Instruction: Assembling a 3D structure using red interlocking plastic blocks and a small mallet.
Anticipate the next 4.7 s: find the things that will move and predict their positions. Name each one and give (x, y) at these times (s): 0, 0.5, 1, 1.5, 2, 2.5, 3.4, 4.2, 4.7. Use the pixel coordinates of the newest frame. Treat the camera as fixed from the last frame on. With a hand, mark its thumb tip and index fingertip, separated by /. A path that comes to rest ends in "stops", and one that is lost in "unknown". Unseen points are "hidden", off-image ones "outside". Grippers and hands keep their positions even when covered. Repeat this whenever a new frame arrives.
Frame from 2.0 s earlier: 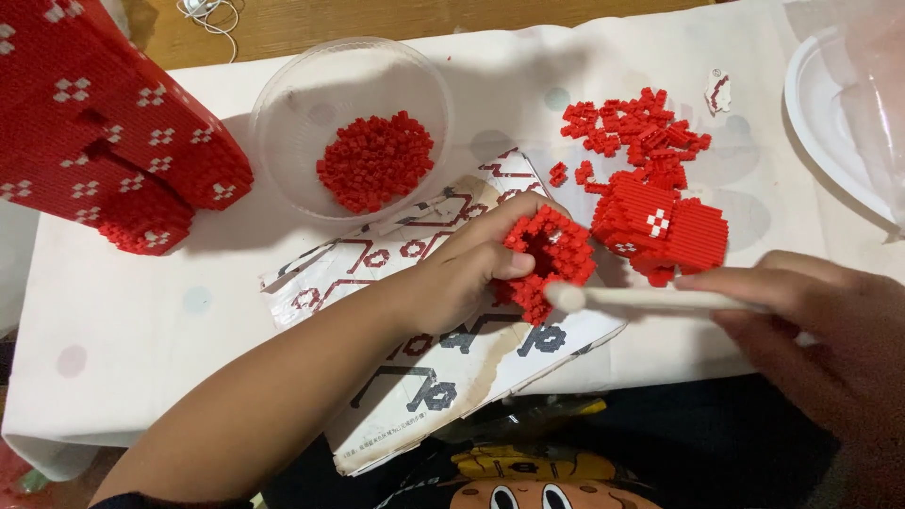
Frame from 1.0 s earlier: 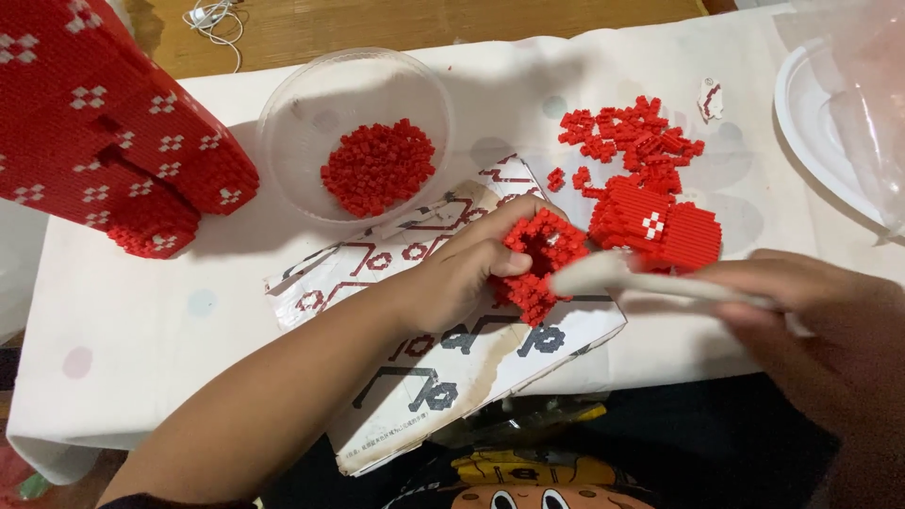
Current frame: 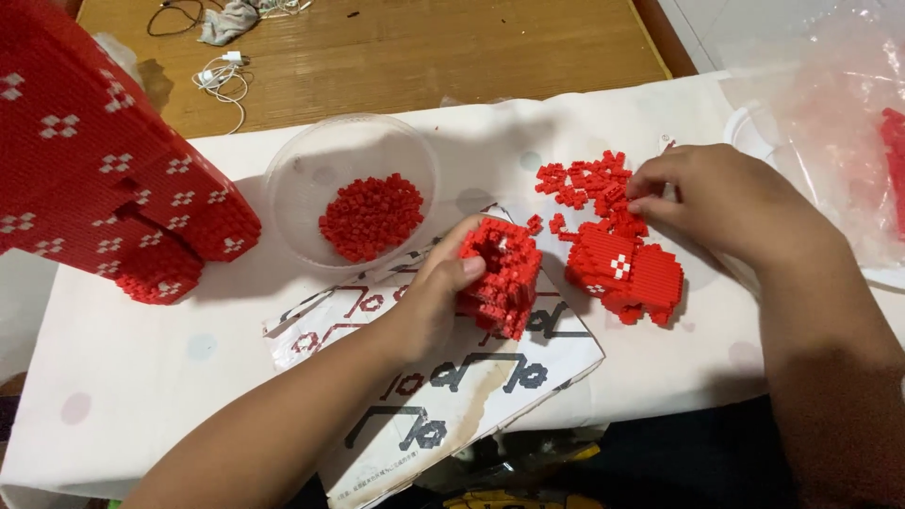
hollow red block assembly: (499, 276) (511, 278) (517, 287) (520, 299) (524, 295) (524, 294) (524, 291) (517, 308) (514, 308)
small white mallet: (693, 232) (685, 234) (672, 238) stops
small red brick: hidden (619, 189) (561, 300) (554, 325) (555, 321) (554, 321) hidden hidden hidden
left hand: (476, 265)/(514, 228) (514, 310)/(516, 241) (525, 354)/(533, 250) (534, 373)/(537, 262) (533, 362)/(540, 255) (536, 361)/(540, 255) (538, 355)/(544, 253) (520, 302)/(538, 291) (518, 306)/(537, 289)
right hand: (644, 209)/(641, 206) (635, 187)/(630, 177) (565, 328)/(574, 317) (558, 352)/(573, 356) (559, 351)/(562, 337) (569, 349)/(562, 334) (571, 340)/(560, 331) (550, 328)/(539, 270) (548, 326)/(536, 274)

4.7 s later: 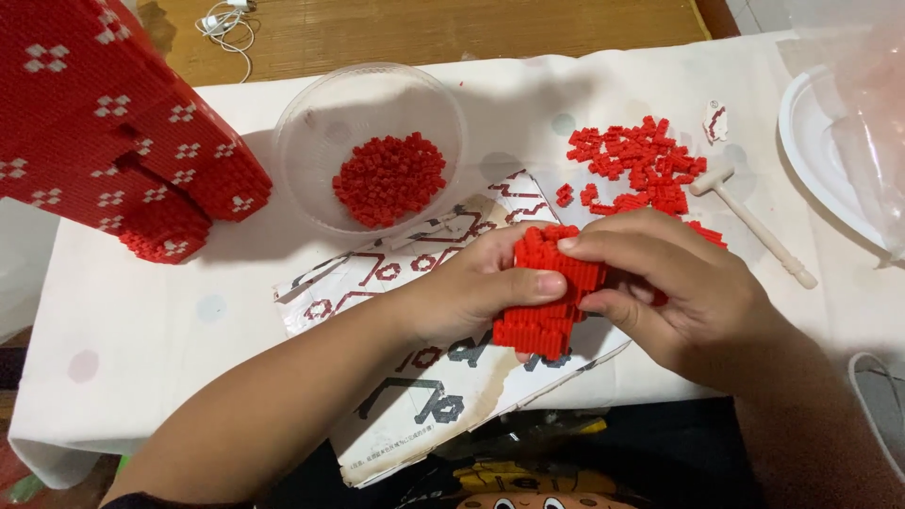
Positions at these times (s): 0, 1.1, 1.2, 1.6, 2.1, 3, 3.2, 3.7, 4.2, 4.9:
hollow red block assembly: (547, 288) (564, 267) stops
small white mallet: (749, 222) (773, 235) (739, 278) (699, 310) (668, 292) (680, 301) (735, 286) (667, 283) (746, 274) (661, 277)
left hand: (554, 287)/(571, 269) (579, 332)/(600, 225) (575, 332)/(601, 230) (574, 336)/(602, 230) (567, 328)/(599, 226) stops
right hand: (583, 309)/(575, 252) (822, 267)/(791, 252) (784, 303)/(762, 269) (749, 324)/(713, 291) (725, 316)/(692, 280) (753, 301)/(724, 276) (784, 290)/(748, 277) (721, 297)/(705, 264) (761, 286)/(747, 285) (747, 287)/(712, 277)

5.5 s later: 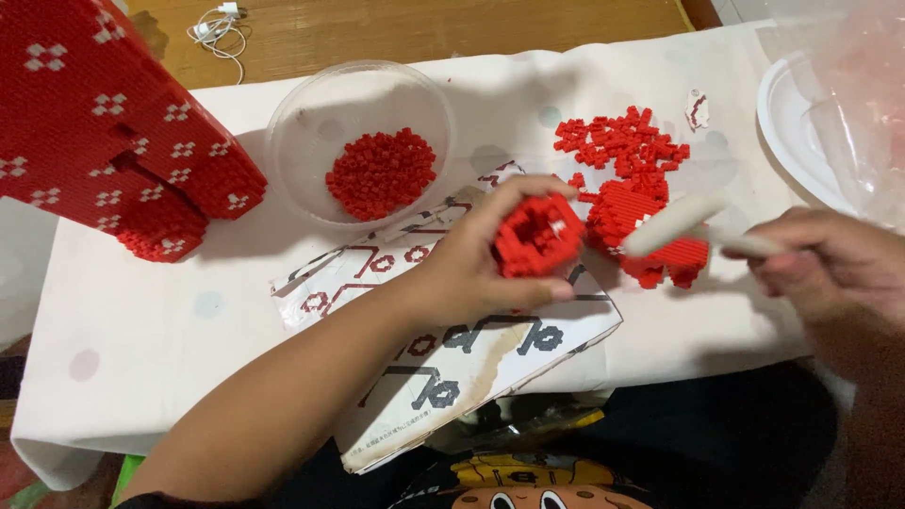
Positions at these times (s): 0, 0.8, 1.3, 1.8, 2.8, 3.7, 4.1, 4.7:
hollow red block assembly: (537, 238) (537, 273) (532, 245) (538, 247) (548, 250) (548, 248) (546, 246) (544, 235)
small white mallet: (714, 235) (684, 262) (678, 247) (657, 256) (692, 245) (761, 172) (724, 218) (724, 218)
left hand: (564, 298)/(569, 193) (561, 336)/(579, 207) (568, 284)/(567, 231) (569, 291)/(568, 240) (557, 272)/(571, 229) (539, 253)/(569, 228) (539, 251)/(565, 217) (526, 215)/(551, 186)
right hand: (769, 257)/(740, 243) (713, 305)/(682, 313) (726, 296)/(705, 288) (728, 305)/(702, 293) (753, 289)/(732, 289) (809, 206)/(788, 223) (657, 304)/(667, 296) (543, 305)/(580, 258)

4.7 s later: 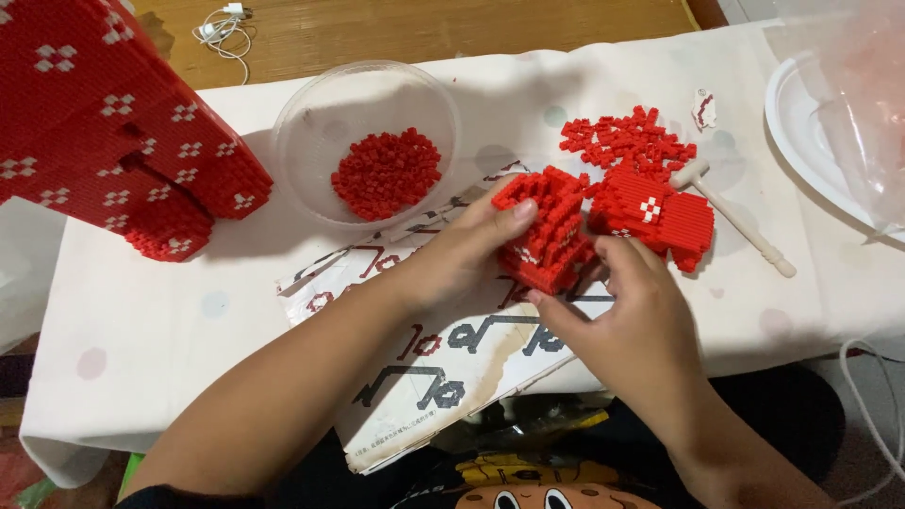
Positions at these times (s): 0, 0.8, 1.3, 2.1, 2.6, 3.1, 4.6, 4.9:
hollow red block assembly: (544, 230) (546, 213) (542, 217) (546, 253) (536, 266) (527, 265) stops
small white mallet: (728, 213) (728, 213) (728, 213) (728, 213) (783, 183) (718, 222) (671, 239) (714, 207)
left hand: (526, 210)/(551, 182) (487, 174)/(552, 175) (490, 186)/(553, 161) (531, 277)/(566, 226) (538, 240)/(562, 257) (522, 224)/(556, 221) (506, 250)/(551, 231) (508, 252)/(551, 233)
right hand: (544, 301)/(581, 254) (554, 283)/(588, 241) (549, 296)/(599, 256) (761, 228)/(801, 205) (812, 219)/(829, 209) (752, 266)/(738, 239) (742, 277)/(722, 251) (747, 260)/(732, 252)

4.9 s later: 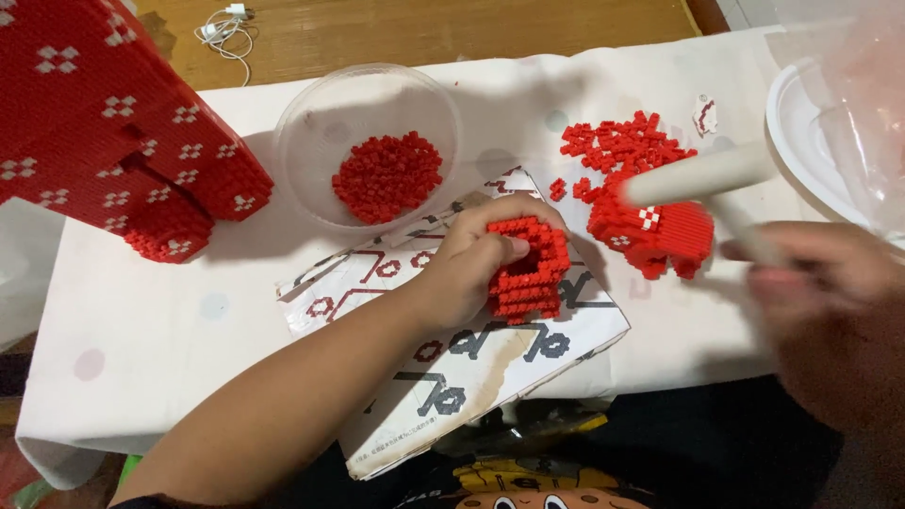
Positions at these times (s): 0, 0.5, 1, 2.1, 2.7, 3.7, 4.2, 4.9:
hollow red block assembly: (526, 267) (534, 284) (531, 289) (560, 264) (561, 271) stops
small white mallet: (728, 212) (721, 193) (751, 205) stops
red block assembly with white flower pattern: (651, 228) (651, 228) (655, 218) (652, 273) stops
left hand: (514, 255)/(558, 236) (515, 287)/(569, 256) (518, 291)/(550, 278) (523, 249)/(577, 228) (533, 257)/(586, 241) (537, 253)/(589, 242) (542, 271)/(588, 247) (542, 272)/(588, 248)
right hand: (756, 265)/(740, 256) (765, 226)/(764, 223) (628, 250)/(662, 180) (635, 353)/(663, 239) (627, 353)/(661, 241) (627, 348)/(666, 236) (621, 349)/(670, 244) (624, 354)/(667, 249)

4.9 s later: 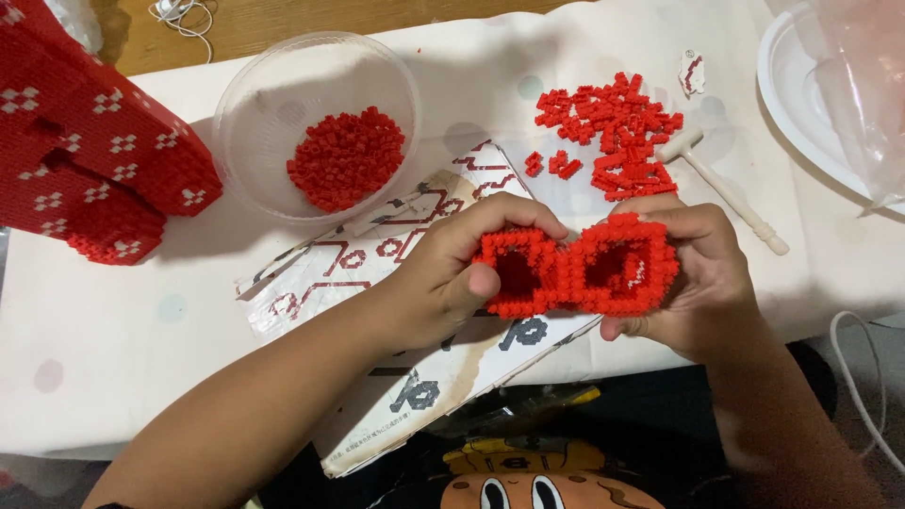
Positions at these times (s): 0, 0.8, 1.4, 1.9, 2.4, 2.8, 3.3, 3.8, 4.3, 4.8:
hollow red block assembly: (520, 271) (521, 292) (487, 221) (474, 210) (488, 223) (491, 221) (494, 226) (494, 225) (493, 222) (499, 229)
red block assembly with white flower pattern: (622, 267) (617, 277) (695, 221) stops
small red brick: hidden hidden hidden hidden hidden hidden hidden hidden (546, 95) (557, 158)
left hand: (485, 277)/(555, 236) (535, 333)/(564, 274) (468, 181)/(489, 182) (473, 205)/(493, 186) (506, 244)/(514, 196) (508, 247)/(513, 199) (519, 267)/(518, 212) (519, 267)/(508, 206) (498, 223)/(517, 180) (525, 274)/(514, 207)
right hand: (604, 343)/(648, 229) (588, 315)/(631, 235) (674, 267)/(718, 171) (661, 247)/(685, 140) (631, 123)/(615, 113) (623, 110)/(606, 106) (558, 104)/(567, 103) (555, 110)/(563, 103) (564, 85)/(574, 82) (572, 151)/(546, 148)

